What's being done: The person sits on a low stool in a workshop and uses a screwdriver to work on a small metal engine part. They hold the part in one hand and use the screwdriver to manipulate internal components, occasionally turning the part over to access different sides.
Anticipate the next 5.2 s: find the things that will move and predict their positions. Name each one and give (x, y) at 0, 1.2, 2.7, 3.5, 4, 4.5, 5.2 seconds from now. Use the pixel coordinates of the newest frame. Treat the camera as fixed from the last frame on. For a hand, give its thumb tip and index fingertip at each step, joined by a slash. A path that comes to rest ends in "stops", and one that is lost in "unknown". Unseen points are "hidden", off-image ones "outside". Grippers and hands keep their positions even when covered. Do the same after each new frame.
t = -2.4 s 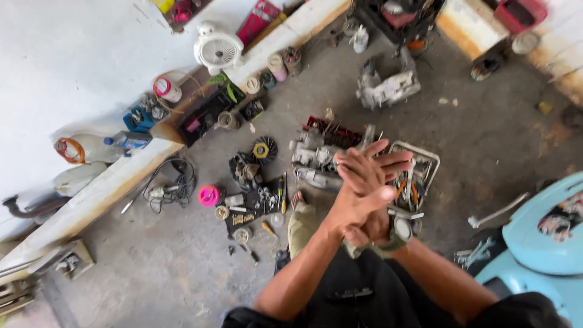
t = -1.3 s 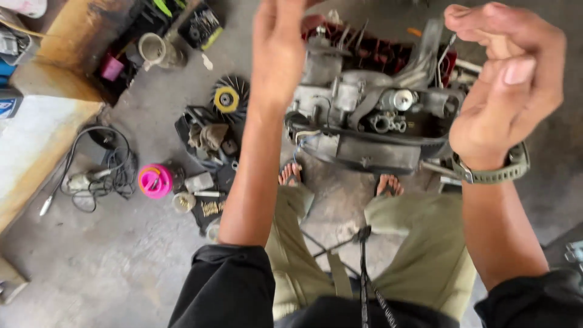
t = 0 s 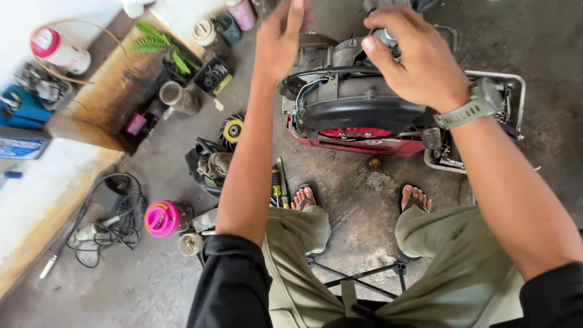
left hand: (300, 6)/(313, 20) (330, 110)/(296, 79) (328, 108)/(288, 80) (268, 139)/(244, 99) (192, 260)/(198, 253) (97, 282)/(111, 253) (123, 229)/(137, 214)
right hand: (371, 42)/(369, 22) (404, 125)/(415, 89) (393, 121)/(404, 87) (385, 129)/(396, 96) (242, 194)/(235, 185) (216, 206)/(209, 192) (250, 190)/(245, 181)

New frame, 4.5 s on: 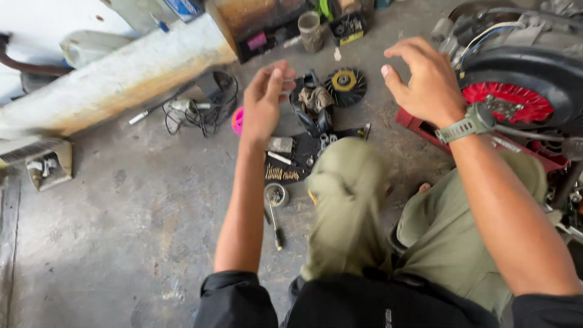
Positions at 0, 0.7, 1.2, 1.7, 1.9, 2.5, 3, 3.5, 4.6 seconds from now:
silver carburetor body: (326, 140) (326, 140) (326, 140) (326, 140) (326, 140) (325, 139) (326, 140) (326, 137) (301, 126)
left hand: (278, 71)/(287, 64) (289, 61)/(299, 58) (270, 82)/(277, 83) (265, 91)/(271, 88) (259, 87)/(266, 84) (252, 78)/(257, 76) (263, 83)/(268, 82) (267, 84)/(271, 83) (294, 118)/(289, 115)
right hand: (388, 67)/(388, 54) (383, 97)/(382, 89) (358, 96)/(357, 91) (344, 110)/(345, 108) (342, 122)/(343, 120) (328, 139)/(332, 129) (330, 140)/(333, 131) (329, 139)/(333, 130) (312, 136)/(304, 112)

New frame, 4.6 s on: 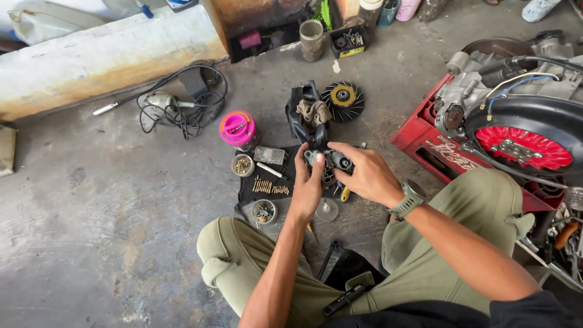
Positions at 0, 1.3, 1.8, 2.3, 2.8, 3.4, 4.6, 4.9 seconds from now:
silver carburetor body: (319, 159) (309, 161) (302, 163) (304, 166) (309, 156) (327, 175) (319, 161) (319, 161)
silver carburetor float bowl: (342, 161) (336, 154) (349, 134) (338, 152) (334, 151) (327, 148) hidden hidden
left hand: (318, 153)/(305, 144) (308, 159)/(294, 153) (310, 154)/(298, 162) (306, 158)/(301, 167) (310, 150)/(307, 159) (315, 155)/(310, 157) (225, 230)/(217, 229) (222, 233)/(216, 234)
right hand: (336, 175)/(328, 147) (329, 165)/(330, 137) (345, 136)/(352, 130) (335, 154)/(341, 148) (333, 153)/(337, 151) (326, 149)/(326, 142) (228, 229)/(225, 227) (249, 246)/(244, 245)

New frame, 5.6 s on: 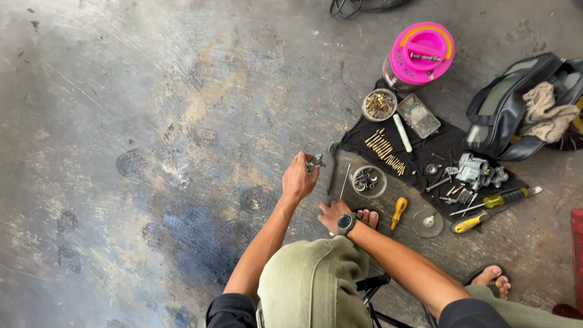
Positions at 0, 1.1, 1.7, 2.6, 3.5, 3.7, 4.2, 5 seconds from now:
small grey metal carburetor cap: (314, 163) outside outside outside outside outside outside outside
long screwdriver with black and yellow handle: (339, 202) outside hidden hidden outside outside hidden hidden
left hand: (319, 169)/(309, 162) outside unknown
right hand: (330, 221)/(325, 219) outside unknown

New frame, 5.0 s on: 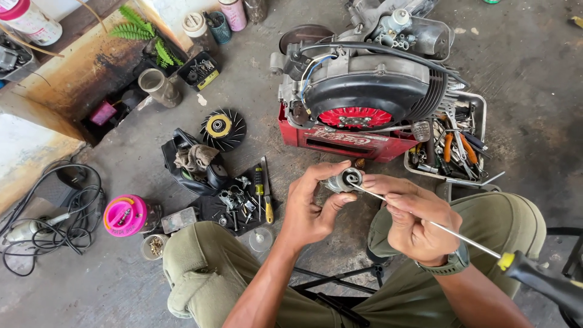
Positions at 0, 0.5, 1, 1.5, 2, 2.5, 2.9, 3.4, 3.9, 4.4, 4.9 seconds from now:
long screwdriver with black and yellow handle: (504, 261) (516, 273) (516, 268) (521, 243) (505, 253) (492, 274) (491, 269) (487, 276) (471, 276) (461, 250) (466, 242)
left hand: (353, 195)/(345, 165) (357, 200)/(347, 168) (359, 203)/(348, 165) (339, 196)/(360, 168) (333, 192)/(360, 166) (332, 191)/(359, 167) (333, 192)/(359, 163) (331, 189)/(356, 162) (330, 187)/(355, 163) (332, 183)/(358, 182) (335, 181)/(362, 181)
right hand: (397, 209)/(392, 201) (402, 213)/(393, 208) (398, 210)/(388, 204) (395, 203)/(398, 198) (391, 203)/(385, 201) (379, 209)/(375, 206) (382, 207)/(379, 204) (377, 204)/(375, 203) (371, 202)/(372, 200) (374, 197)/(371, 196) (372, 206)/(364, 204)

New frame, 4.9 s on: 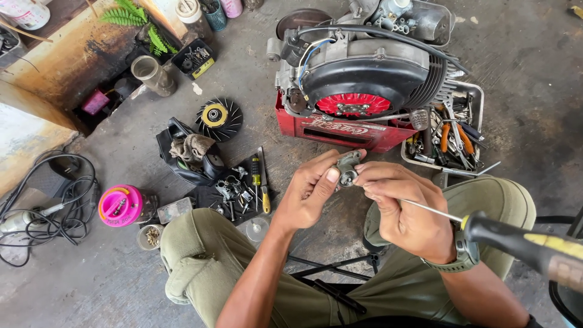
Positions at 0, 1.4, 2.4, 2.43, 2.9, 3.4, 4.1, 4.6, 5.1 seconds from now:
long screwdriver with black and yellow handle: (465, 222) (497, 179) (495, 200) (488, 206) (492, 236) (477, 277) (480, 306) (493, 261) (491, 267)
left hand: (334, 165)/(360, 165) (337, 175)/(353, 149) (337, 176)/(353, 150) (337, 175)/(353, 150) (333, 177)/(348, 147) (332, 178)/(343, 142) (339, 192)/(348, 155) (337, 188)/(349, 153) (336, 180)/(348, 146)
right hand: (371, 188)/(363, 187) (383, 180)/(382, 178) (378, 187)/(378, 185) (376, 187)/(376, 185) (374, 196)/(373, 193) (372, 198)/(367, 199) (380, 213)/(385, 211) (390, 202)/(383, 202) (388, 198)/(386, 197)

